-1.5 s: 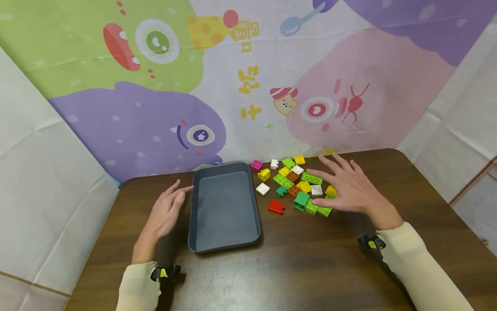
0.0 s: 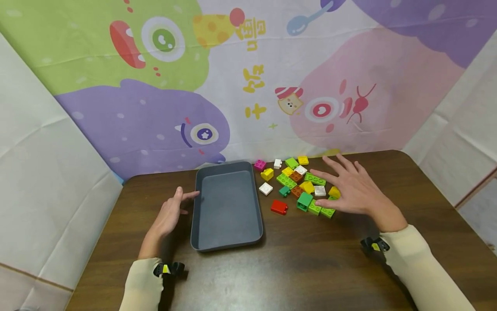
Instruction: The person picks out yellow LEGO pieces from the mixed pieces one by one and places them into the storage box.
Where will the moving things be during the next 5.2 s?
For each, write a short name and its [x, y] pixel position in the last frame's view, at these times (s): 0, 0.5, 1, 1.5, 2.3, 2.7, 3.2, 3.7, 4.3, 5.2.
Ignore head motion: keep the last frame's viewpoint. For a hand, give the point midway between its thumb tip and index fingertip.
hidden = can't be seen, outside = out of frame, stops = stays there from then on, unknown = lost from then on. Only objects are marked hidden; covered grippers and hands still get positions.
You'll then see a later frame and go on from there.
left hand: [191, 189] [189, 187] [189, 188] [194, 191] [199, 200] stops

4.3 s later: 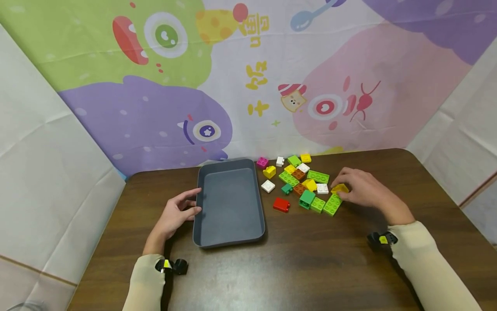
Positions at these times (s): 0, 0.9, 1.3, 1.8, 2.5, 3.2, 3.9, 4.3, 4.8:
yellow sloped LEGO brick: [339, 188] [341, 188] [341, 187] [341, 187] [338, 187] [336, 184] [338, 175] [337, 173] [330, 167]
right hand: [328, 191] [329, 190] [329, 191] [329, 190] [326, 190] [326, 186] [327, 178] [325, 176] [318, 170]

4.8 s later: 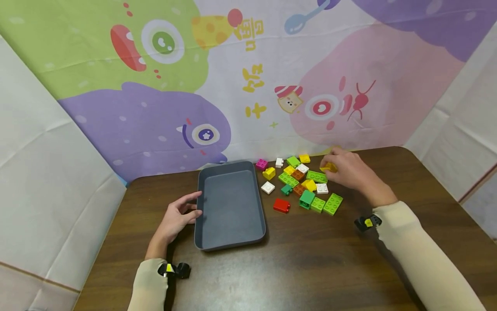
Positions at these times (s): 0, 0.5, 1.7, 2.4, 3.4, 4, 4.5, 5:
yellow sloped LEGO brick: [328, 167] [326, 162] [319, 163] [312, 161] [299, 158] [288, 156] [280, 156] [273, 155]
right hand: [317, 170] [316, 165] [310, 166] [303, 165] [290, 162] [280, 161] [273, 160] [266, 159]

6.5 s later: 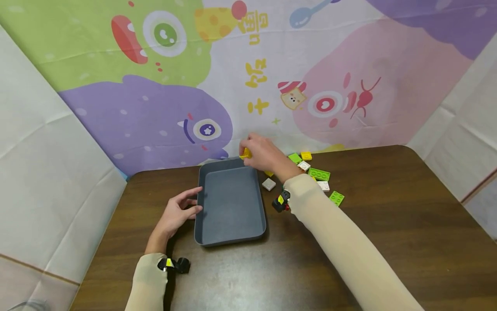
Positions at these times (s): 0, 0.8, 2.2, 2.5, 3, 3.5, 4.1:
yellow sloped LEGO brick: [245, 154] [240, 170] [239, 185] stops
right hand: [241, 159] [236, 174] [235, 189] [235, 191] [233, 191] stops

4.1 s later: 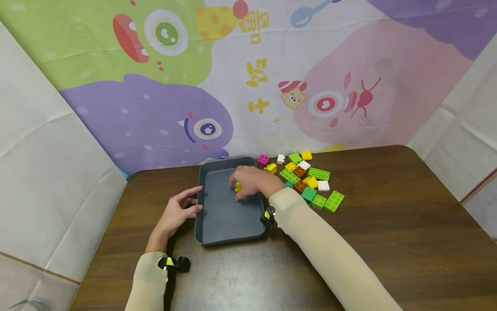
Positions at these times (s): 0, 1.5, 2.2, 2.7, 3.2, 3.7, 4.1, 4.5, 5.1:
right hand: [232, 192] [231, 178] [230, 179] [237, 177] [244, 176] [252, 173] [260, 171] [265, 169] [260, 168]

